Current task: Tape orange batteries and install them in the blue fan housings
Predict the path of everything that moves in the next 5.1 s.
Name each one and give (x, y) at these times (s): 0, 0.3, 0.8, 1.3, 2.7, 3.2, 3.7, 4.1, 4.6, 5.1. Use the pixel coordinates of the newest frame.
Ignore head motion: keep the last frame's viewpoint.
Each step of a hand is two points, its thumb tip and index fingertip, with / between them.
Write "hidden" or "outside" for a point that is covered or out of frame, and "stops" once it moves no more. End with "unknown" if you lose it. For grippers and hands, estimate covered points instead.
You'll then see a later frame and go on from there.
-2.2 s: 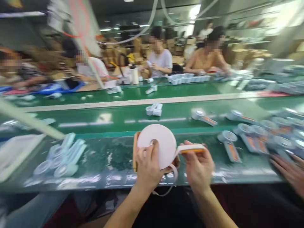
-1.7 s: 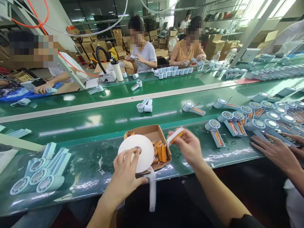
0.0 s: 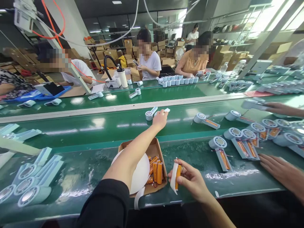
white tape roll: (132, 170) (132, 170) (132, 170) (132, 170) (132, 170) (116, 160) (101, 152) (114, 169) (115, 169) (133, 177)
orange battery: (177, 177) (177, 181) (194, 171) (197, 144) hidden hidden (186, 132) stops
orange battery: hidden hidden hidden hidden hidden hidden hidden (144, 159) (140, 169) (174, 148)
blue fan housing: (164, 113) (166, 115) (172, 122) hidden (179, 127) (179, 119) (180, 130) stops
left hand: (166, 118)/(167, 115) (167, 115)/(167, 113) (167, 122)/(171, 123) unknown
right hand: (178, 179)/(172, 162) (174, 187)/(167, 165) (188, 174)/(181, 156) (192, 145)/(190, 130) (179, 133)/(180, 131) (175, 125)/(177, 120) outside (147, 157)/(144, 155) (139, 177)/(136, 169) (174, 150)/(174, 145)

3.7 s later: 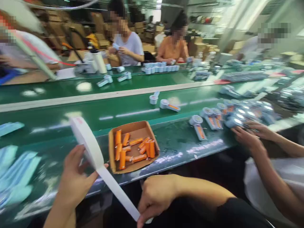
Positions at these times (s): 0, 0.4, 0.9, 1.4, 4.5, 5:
white tape roll: (87, 142) (107, 156) (108, 156) (127, 161) (126, 151) (126, 151)
orange battery: hidden (133, 145) (132, 151) (163, 127) hidden hidden
blue fan housing: (154, 98) (154, 98) (154, 98) (154, 98) (149, 116) (152, 113)
left hand: (103, 164)/(91, 147) (113, 180)/(103, 160) (104, 180)/(111, 159) (131, 175)/(125, 159) unknown
right hand: outside (138, 142)/(134, 141) (135, 155)/(130, 151) (164, 128)/(163, 124) (152, 119)/(152, 118) unknown

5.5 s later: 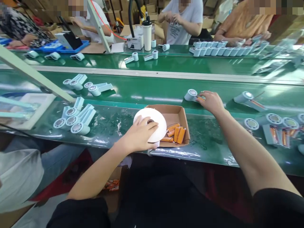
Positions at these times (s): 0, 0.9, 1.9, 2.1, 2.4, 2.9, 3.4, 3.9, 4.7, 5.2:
white tape roll: (150, 124) (106, 127) (131, 134) (132, 131) (139, 134) (125, 134) stops
orange battery: (202, 98) (223, 97) stops
orange battery: hidden (148, 139) (160, 132) (162, 128) (177, 125) (215, 124) (214, 111) (183, 90) (175, 94) (171, 100)
blue fan housing: (195, 96) (216, 94) stops
blue fan housing: (77, 117) (77, 117) (77, 117) (77, 117) (77, 117) (78, 117) (152, 92) (162, 97) (167, 99) (168, 98)
left hand: (156, 147)/(159, 131) (125, 142)/(114, 131) (125, 149)/(137, 137) (125, 147)/(139, 135) (141, 152)/(146, 139) (92, 126)/(88, 121) (143, 98)/(148, 97) (157, 98)/(158, 100) (162, 100)/(164, 101) (170, 95)/(170, 94)
right hand: (196, 99)/(196, 97) (149, 144)/(147, 143) (161, 135)/(157, 129) (158, 134)/(156, 128) (171, 125)/(169, 119) (202, 129)/(216, 116) (209, 113)/(220, 102) (181, 93)/(183, 85) (174, 96)/(173, 91) (169, 102)/(168, 98)

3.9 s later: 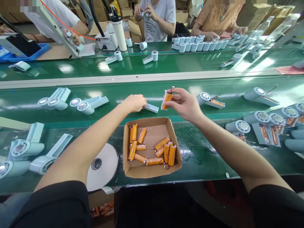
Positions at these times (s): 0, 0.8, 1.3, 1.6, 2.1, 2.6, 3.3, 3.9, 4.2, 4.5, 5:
white tape roll: (99, 165) (99, 165) (99, 165) (99, 165) (99, 162) (88, 180) (102, 190) outside (67, 191) (49, 194) (49, 194)
orange battery: (167, 100) (161, 102) (157, 108) (167, 107) (185, 105) stops
orange battery: hidden hidden hidden hidden (142, 139) (146, 154) (152, 166) (168, 165) (222, 135) (212, 139) (208, 136)
blue fan housing: (146, 106) (153, 107) (153, 106) (155, 101) (179, 104) stops
blue fan housing: (91, 105) (91, 105) (91, 105) (91, 105) (91, 105) (91, 105) (91, 105) (91, 105) (91, 105) (91, 105) (141, 103)
left hand: (141, 107)/(143, 109) (148, 108)/(150, 109) (156, 101)/(156, 101) (153, 102)/(153, 96) (100, 181)/(101, 162) (106, 186)/(97, 173) (121, 186)/(120, 175) (138, 191)/(126, 182) (104, 180)/(89, 168) (105, 138)/(106, 132) (136, 111)/(139, 110)
right hand: (165, 104)/(167, 93) (159, 104)/(158, 97) (156, 111)/(154, 105) (156, 108)/(156, 107) (148, 133)/(140, 136) (148, 161)/(142, 152) (148, 170)/(145, 155) (161, 173)/(164, 151) (220, 145)/(217, 135) (211, 143)/(218, 131) (213, 139)/(209, 127)

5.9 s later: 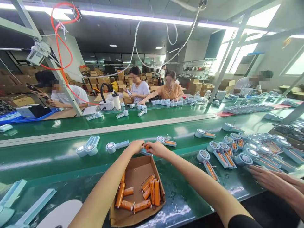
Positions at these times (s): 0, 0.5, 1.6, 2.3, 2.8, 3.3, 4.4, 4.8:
white tape roll: (59, 218) (59, 218) (59, 218) hidden hidden (69, 207) (101, 202) (107, 198)
orange battery: (147, 147) hidden hidden hidden (148, 154) stops
orange battery: hidden hidden hidden hidden hidden hidden (139, 175) (151, 168)
left hand: (145, 149)/(144, 146) (147, 146)/(145, 143) (154, 146)/(152, 143) unknown
right hand: (148, 152)/(144, 147) (145, 154)/(145, 151) (152, 152)/(152, 153) (157, 151)/(154, 150) (147, 159)/(146, 155) (131, 220)/(129, 214) (138, 184)/(140, 169) (146, 175)/(151, 160)

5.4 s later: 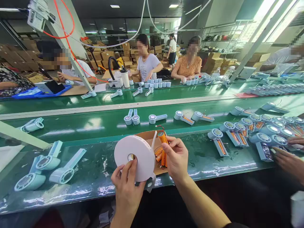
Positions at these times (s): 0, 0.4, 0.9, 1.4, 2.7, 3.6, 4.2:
white tape roll: (134, 158) (132, 160) (134, 161) (100, 162) stops
orange battery: (164, 140) (158, 151) (187, 129) (212, 142) (186, 123) (184, 127) hidden
blue fan housing: (157, 118) (157, 118) (157, 118) (157, 118) (182, 126) (184, 125) (186, 125)
left hand: (138, 172)/(136, 160) (128, 174)/(137, 161) (136, 176)/(136, 162) unknown
right hand: (162, 143)/(170, 149) (156, 157)/(154, 143) (182, 133)/(184, 130) (211, 142)/(220, 142) (185, 125)/(184, 119) (185, 130)/(179, 125) (182, 131)/(181, 130)

